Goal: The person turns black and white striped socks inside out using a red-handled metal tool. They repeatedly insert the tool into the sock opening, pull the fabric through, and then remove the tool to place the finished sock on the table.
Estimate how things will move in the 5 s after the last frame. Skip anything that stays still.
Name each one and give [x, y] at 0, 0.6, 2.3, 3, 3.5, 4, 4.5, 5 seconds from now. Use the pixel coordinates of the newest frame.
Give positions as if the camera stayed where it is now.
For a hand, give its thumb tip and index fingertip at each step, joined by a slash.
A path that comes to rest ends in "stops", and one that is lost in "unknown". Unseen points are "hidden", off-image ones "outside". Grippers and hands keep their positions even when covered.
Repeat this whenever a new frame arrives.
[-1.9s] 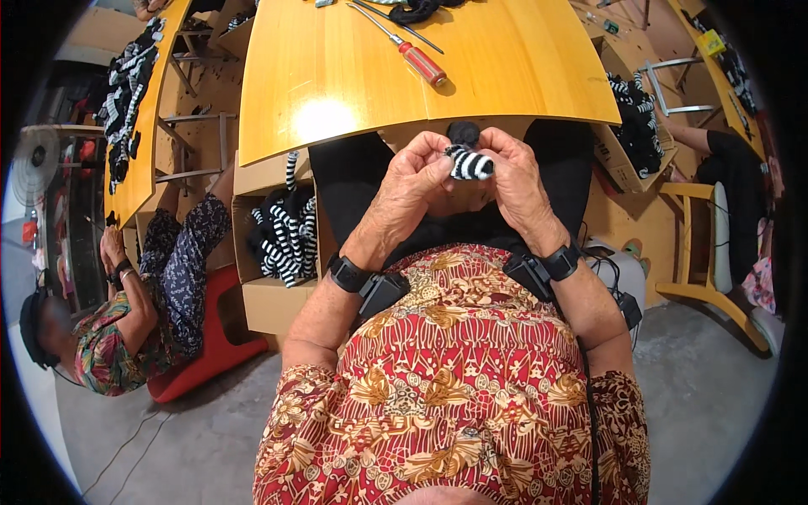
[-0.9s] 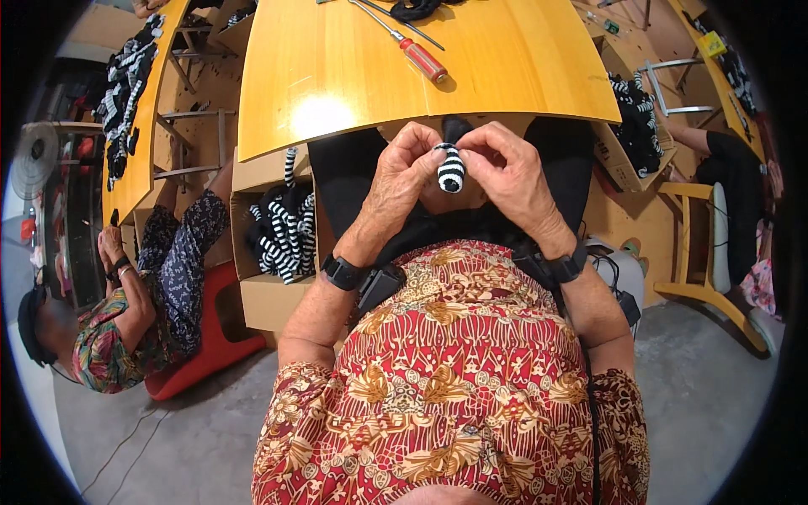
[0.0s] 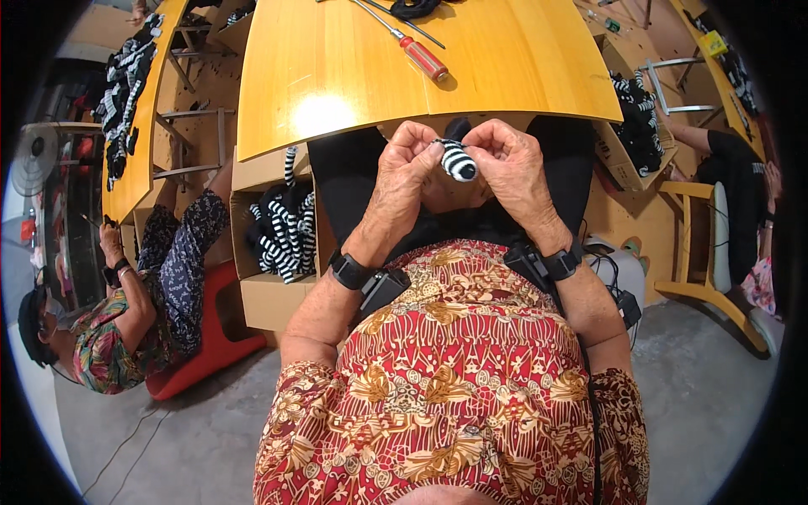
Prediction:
black and white striped sock: [456, 155] [444, 174] [455, 167] [439, 174] [457, 194] [458, 128] [355, 128] [340, 115]
red-handled screwdriver: [405, 42] [405, 42] [405, 42] [405, 42] [405, 42] [405, 42] [405, 42] [403, 59]
left hand: [441, 145]/[436, 141] [441, 153]/[436, 151] [439, 167]/[449, 152] [425, 159]/[421, 160] [440, 181]/[451, 135] [424, 151]/[438, 128] [335, 112]/[347, 92] [309, 95]/[320, 91]
right hand: [471, 150]/[471, 146] [460, 163]/[465, 155] [470, 156]/[473, 156] [461, 163]/[467, 161] [453, 164]/[455, 164] [442, 146]/[445, 109] [422, 122]/[427, 108] [421, 78]/[415, 55]

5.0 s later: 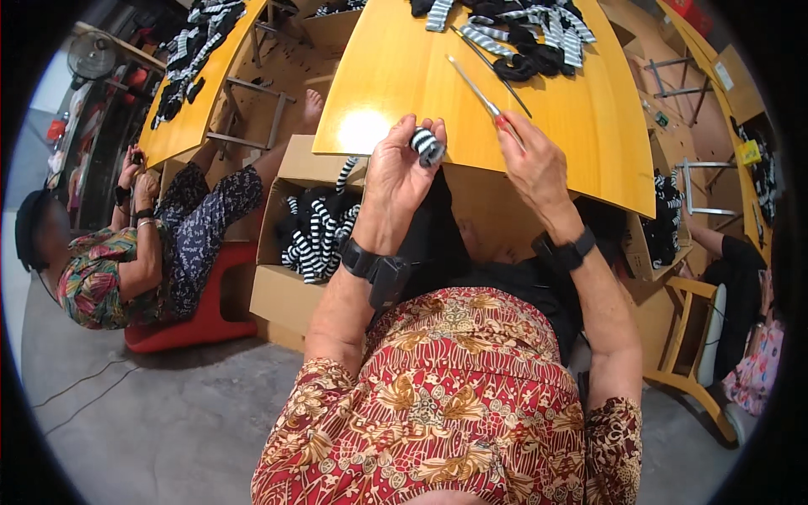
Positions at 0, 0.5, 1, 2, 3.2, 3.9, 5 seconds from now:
black and white striped sock: [427, 146] [418, 128] [430, 128] [496, 67] [469, 59] [480, 58] [455, 35]
red-handled screwdriver: [497, 117] [521, 234] [504, 230] [533, 206] [539, 197] [534, 183] [517, 185]
left hand: [405, 118]/[415, 119] [392, 107]/[408, 111] [411, 98]/[423, 94] [469, 46]/[509, 57] [468, 46]/[491, 39] [495, 67]/[514, 58] [444, 27]/[485, 12]
right hand: [507, 139]/[507, 117] [548, 273]/[547, 239] [525, 272]/[518, 233] [540, 249]/[544, 207] [554, 243]/[552, 201] [538, 201]/[539, 162] [524, 217]/[527, 179]

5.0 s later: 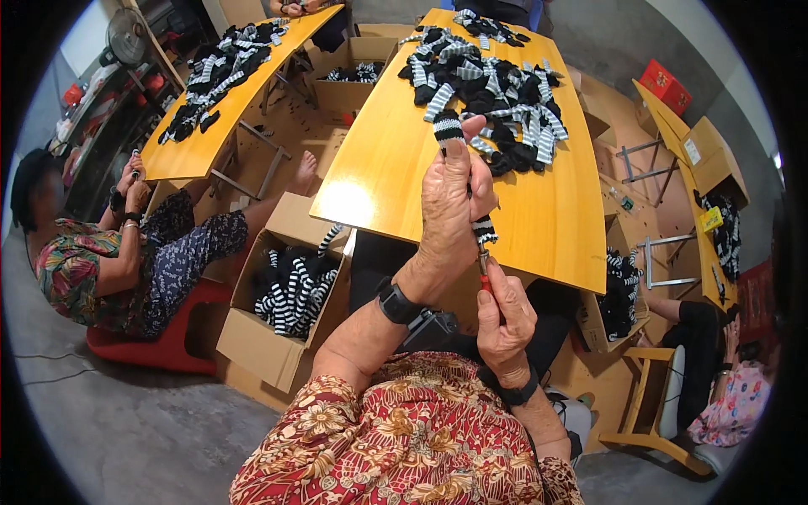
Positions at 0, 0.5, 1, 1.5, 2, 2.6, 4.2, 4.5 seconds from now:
black and white striped sock: [454, 141] [464, 192] [445, 185] [456, 185] [448, 193] [474, 196] stops
red-handled screwdriver: [484, 264] [494, 272] [479, 276] [483, 262] [494, 272] [496, 269] [500, 282] [501, 281]
left hand: [449, 136]/[480, 123] [431, 144]/[462, 131] [414, 147]/[443, 131] [434, 159]/[456, 143] [417, 143]/[421, 138] [456, 171]/[446, 164] [455, 167]/[473, 162] [456, 163]/[470, 158]
right hand: [487, 290]/[492, 260] [496, 286]/[498, 258] [488, 306]/[490, 276] [482, 274]/[484, 253] [507, 291]/[499, 263] [499, 281]/[503, 257] [497, 296]/[503, 274] [499, 292]/[507, 268]

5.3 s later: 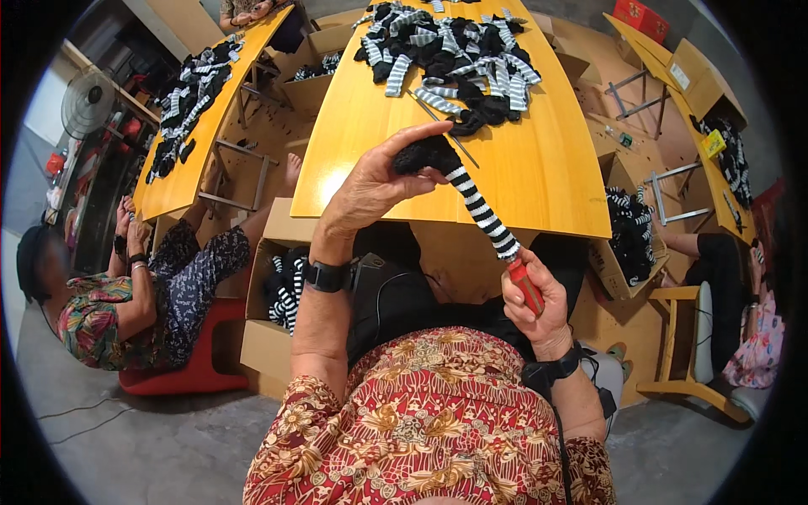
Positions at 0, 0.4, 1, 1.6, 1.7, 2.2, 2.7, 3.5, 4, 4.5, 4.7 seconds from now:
black and white striped sock: [465, 187] [442, 189] [475, 182] [456, 190] [460, 188] [434, 186] [449, 172] [438, 167] [460, 172] [431, 217] [433, 216]
red-handled screwdriver: [515, 266] [496, 265] [506, 257] [499, 271] [498, 266] [492, 260] [489, 246] [471, 241] [508, 238] [497, 254] [496, 255]
left hand: [435, 181]/[440, 131] [414, 153]/[414, 146] [453, 177]/[454, 172] [422, 154]/[424, 154] [431, 155]/[431, 163] [396, 148]/[405, 137] [420, 145]/[433, 136] [409, 137]/[421, 141] [407, 139]/[413, 137] [438, 168]/[442, 161] [427, 163]/[431, 159]
right hand: [534, 269]/[513, 249] [511, 285]/[502, 252] [512, 269]/[509, 235] [501, 286]/[502, 252] [500, 282]/[501, 249] [501, 278]/[495, 248] [492, 263]/[494, 232] [473, 256]/[474, 226] [510, 254]/[508, 226] [516, 268]/[501, 242] [517, 269]/[502, 243]

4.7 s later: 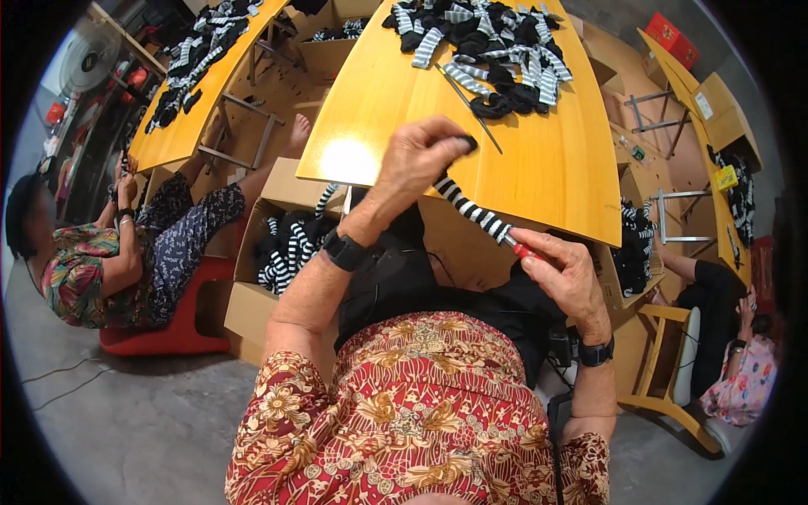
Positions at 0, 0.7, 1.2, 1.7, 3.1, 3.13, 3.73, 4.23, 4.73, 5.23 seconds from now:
black and white striped sock: [453, 194] [433, 162] [477, 202] [455, 207] [392, 159] [393, 158] [439, 167] [455, 179] [457, 193] [452, 194]
red-handled screwdriver: [514, 245] [478, 144] [478, 148] [478, 148] [501, 283] [501, 284] [476, 243] [498, 262] [501, 282] [499, 288]
left hand: [456, 138]/[459, 135] [413, 112]/[418, 115] [454, 174]/[455, 130] [425, 160]/[426, 158] [371, 135]/[393, 133] [371, 135]/[394, 131] [428, 141]/[439, 138] [390, 152]/[359, 127] [430, 172]/[425, 162] [416, 160]/[424, 146]
right hand: [533, 263]/[521, 234] [484, 165]/[487, 143] [480, 186]/[463, 192] [468, 210]/[459, 206] [518, 306]/[512, 270] [517, 312]/[511, 275] [487, 269]/[493, 222] [502, 267]/[496, 228] [506, 286]/[499, 247] [505, 288]/[497, 254]

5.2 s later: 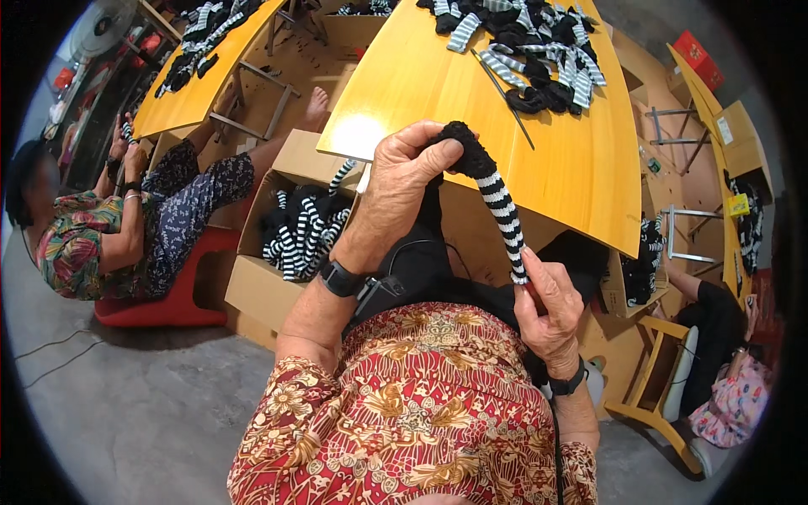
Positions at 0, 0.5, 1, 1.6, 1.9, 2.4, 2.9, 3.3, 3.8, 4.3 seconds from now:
black and white striped sock: [490, 186] [498, 177] [485, 188] [485, 199] [489, 210] [481, 196] [490, 188] [491, 191] [492, 209] [494, 196]
red-handled screwdriver: [528, 288] [529, 283] [515, 302] [534, 295] [538, 303] [527, 293] [527, 287] [526, 282] [543, 283] [537, 280]
left hand: [457, 145]/[465, 132] [464, 152]/[471, 144] [451, 147]/[454, 126] [448, 152]/[454, 141] [472, 164]/[476, 167] [455, 147]/[462, 142] [465, 151]/[474, 145] [472, 173]/[473, 175] [476, 172]/[478, 177] [465, 158]/[467, 163]
right hand: [528, 287]/[527, 252] [528, 279]/[531, 244] [521, 299]/[514, 256] [532, 298]/[527, 256] [541, 306]/[531, 261] [531, 300]/[526, 258] [532, 293]/[527, 255] [535, 276]/[527, 241] [547, 286]/[534, 248] [549, 281]/[534, 248]

